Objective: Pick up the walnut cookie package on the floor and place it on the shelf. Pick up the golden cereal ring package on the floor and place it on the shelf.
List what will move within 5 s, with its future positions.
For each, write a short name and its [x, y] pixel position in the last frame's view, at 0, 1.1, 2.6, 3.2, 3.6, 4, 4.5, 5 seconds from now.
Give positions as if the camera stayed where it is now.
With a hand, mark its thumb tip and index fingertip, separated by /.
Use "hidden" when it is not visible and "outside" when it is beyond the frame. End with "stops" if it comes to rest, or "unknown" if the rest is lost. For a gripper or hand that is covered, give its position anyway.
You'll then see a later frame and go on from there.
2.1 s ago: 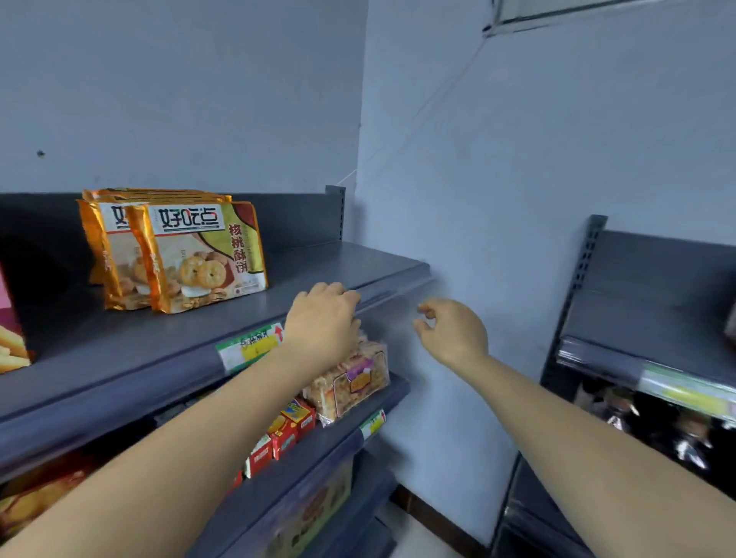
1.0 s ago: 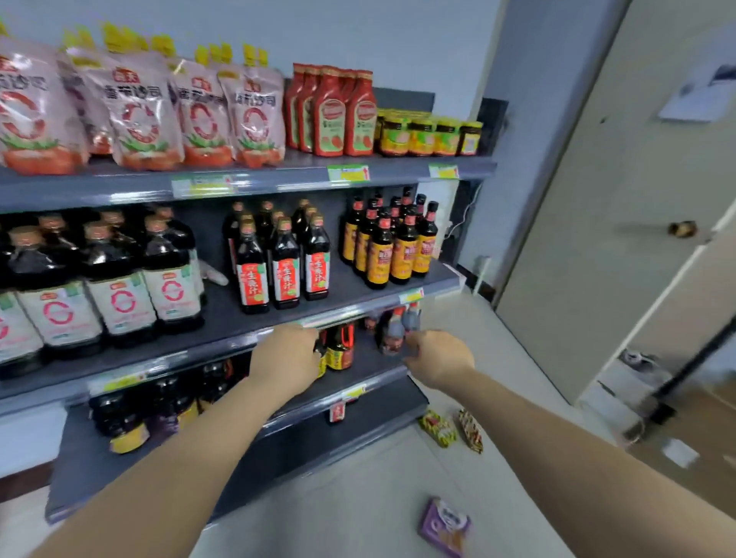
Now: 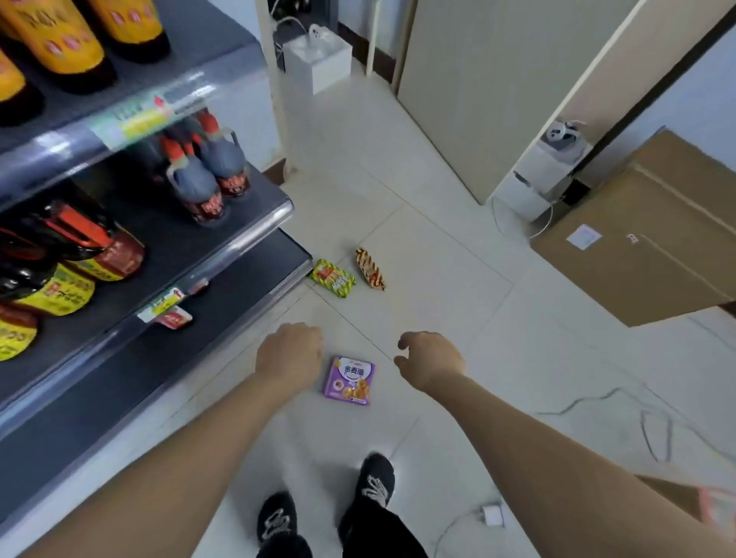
purple cereal ring package: [350, 380] [353, 380] outside hidden hidden hidden hidden hidden
left hand: [314, 345]/[312, 344] [344, 389]/[344, 384] outside unknown
right hand: [401, 352]/[403, 344] [363, 394]/[365, 387] outside unknown

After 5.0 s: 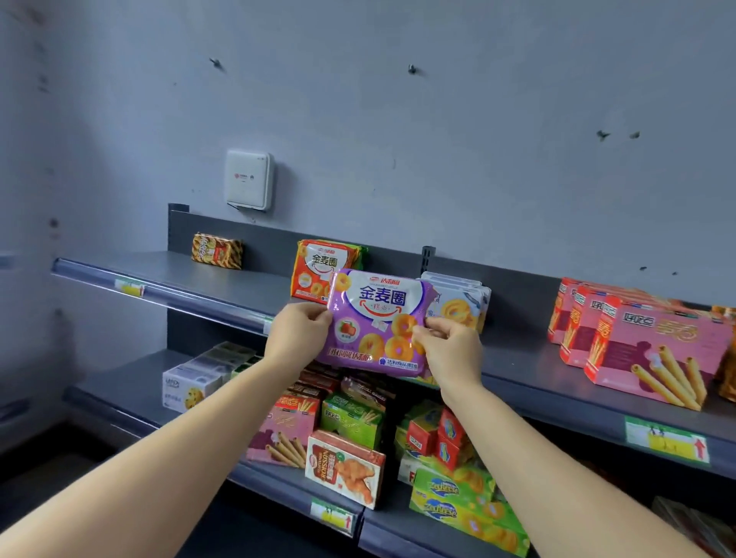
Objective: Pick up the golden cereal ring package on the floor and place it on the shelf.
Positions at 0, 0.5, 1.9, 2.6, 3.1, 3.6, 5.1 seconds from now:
purple cereal ring package: [378, 323] [329, 283] [300, 272] hidden hidden hidden hidden
left hand: [330, 305]/[332, 309] [295, 276]/[298, 279] [416, 323]/[423, 317] unknown
right hand: [415, 325]/[422, 320] [357, 296]/[355, 288] [469, 351]/[486, 345] unknown

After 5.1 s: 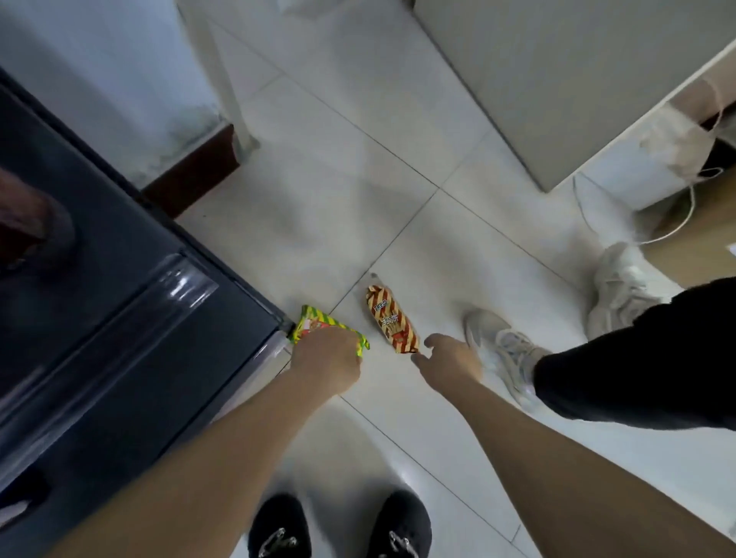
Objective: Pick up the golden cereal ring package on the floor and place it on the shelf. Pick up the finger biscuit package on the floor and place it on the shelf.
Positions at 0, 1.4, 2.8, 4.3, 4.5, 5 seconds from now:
red striped finger biscuit package: [392, 319] [416, 341] hidden hidden hidden hidden
left hand: [351, 349]/[350, 347] [342, 337]/[360, 330] unknown
right hand: [415, 351]/[426, 344] [479, 336]/[484, 304] unknown

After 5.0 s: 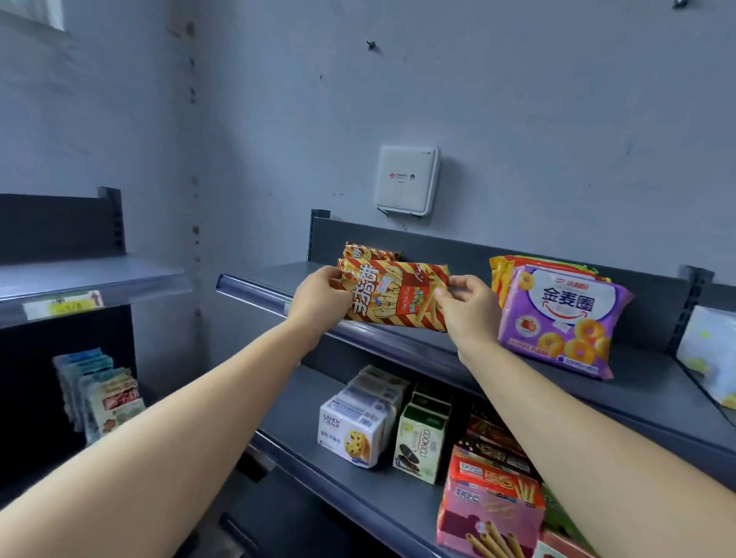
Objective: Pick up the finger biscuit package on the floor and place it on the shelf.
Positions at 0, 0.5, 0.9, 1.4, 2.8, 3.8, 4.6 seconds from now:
red striped finger biscuit package: [393, 293] [362, 272] [362, 269] [365, 267] hidden hidden hidden
left hand: [348, 289]/[348, 272] [327, 266]/[331, 257] [335, 268]/[335, 257] [336, 265]/[339, 257] outside unknown
right hand: [437, 284]/[443, 281] [397, 270]/[398, 266] [394, 276]/[393, 269] [390, 272]/[394, 270] unknown

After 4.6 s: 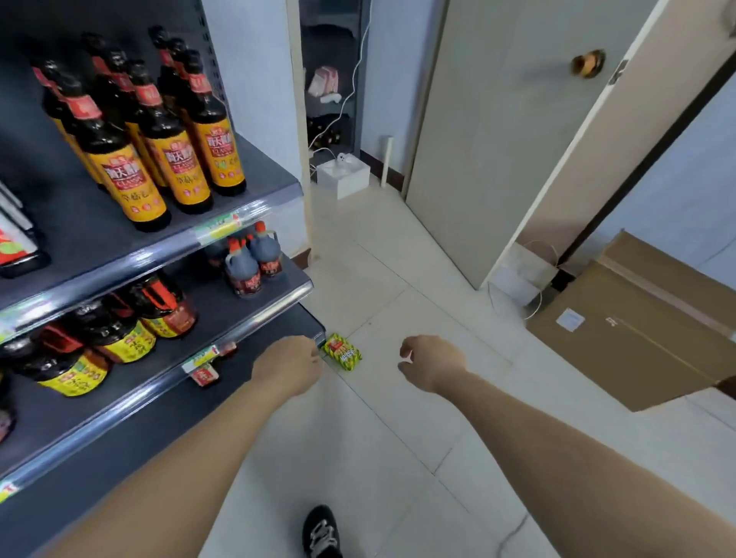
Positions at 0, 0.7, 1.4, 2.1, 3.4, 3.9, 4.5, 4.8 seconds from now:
green striped finger biscuit package: [342, 351] [342, 351] [345, 354] [361, 361] [214, 362] outside hidden hidden
left hand: [316, 355]/[314, 360] [342, 317]/[340, 321] [341, 347]/[339, 335] [351, 343]/[348, 340] [189, 332]/[177, 337] outside unknown
right hand: [402, 358]/[401, 350] [392, 328]/[390, 329] [365, 361]/[365, 362] [378, 353]/[380, 359] [202, 316]/[199, 311] outside unknown

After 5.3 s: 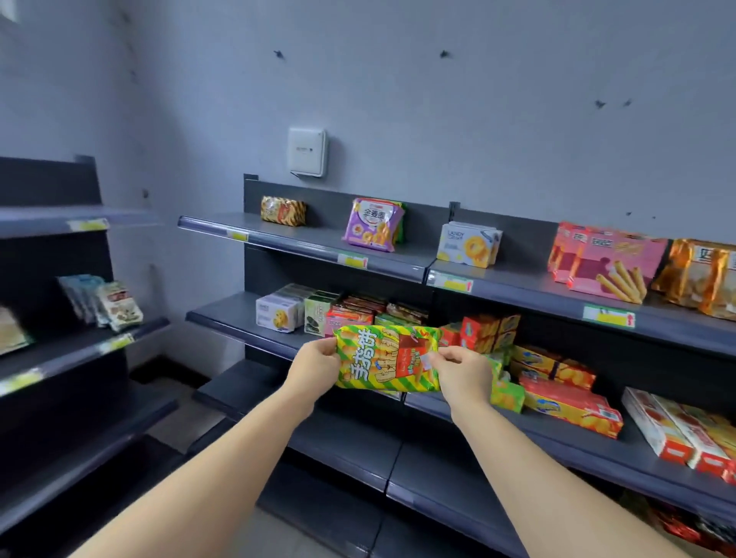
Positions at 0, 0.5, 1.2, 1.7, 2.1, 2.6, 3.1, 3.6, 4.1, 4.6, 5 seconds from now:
green striped finger biscuit package: [388, 358] [292, 270] [268, 209] stops
left hand: [334, 356]/[345, 340] [250, 262]/[259, 253] [243, 203]/[245, 199] [245, 205]/[249, 201] [249, 196]/[255, 202] [252, 183]/[270, 203] [246, 180]/[261, 199] [257, 183]/[270, 202] [263, 171]/[265, 177] [314, 173]/[317, 183] [348, 189]/[359, 206]
right hand: [431, 350]/[434, 350] [326, 262]/[329, 263] [291, 207]/[291, 208] [290, 217]/[286, 212] [288, 217]/[290, 214] [293, 191]/[282, 206] [293, 190]/[282, 206] [294, 192]/[287, 206] [297, 177]/[301, 194] [351, 155]/[357, 170] [411, 191]/[420, 212]

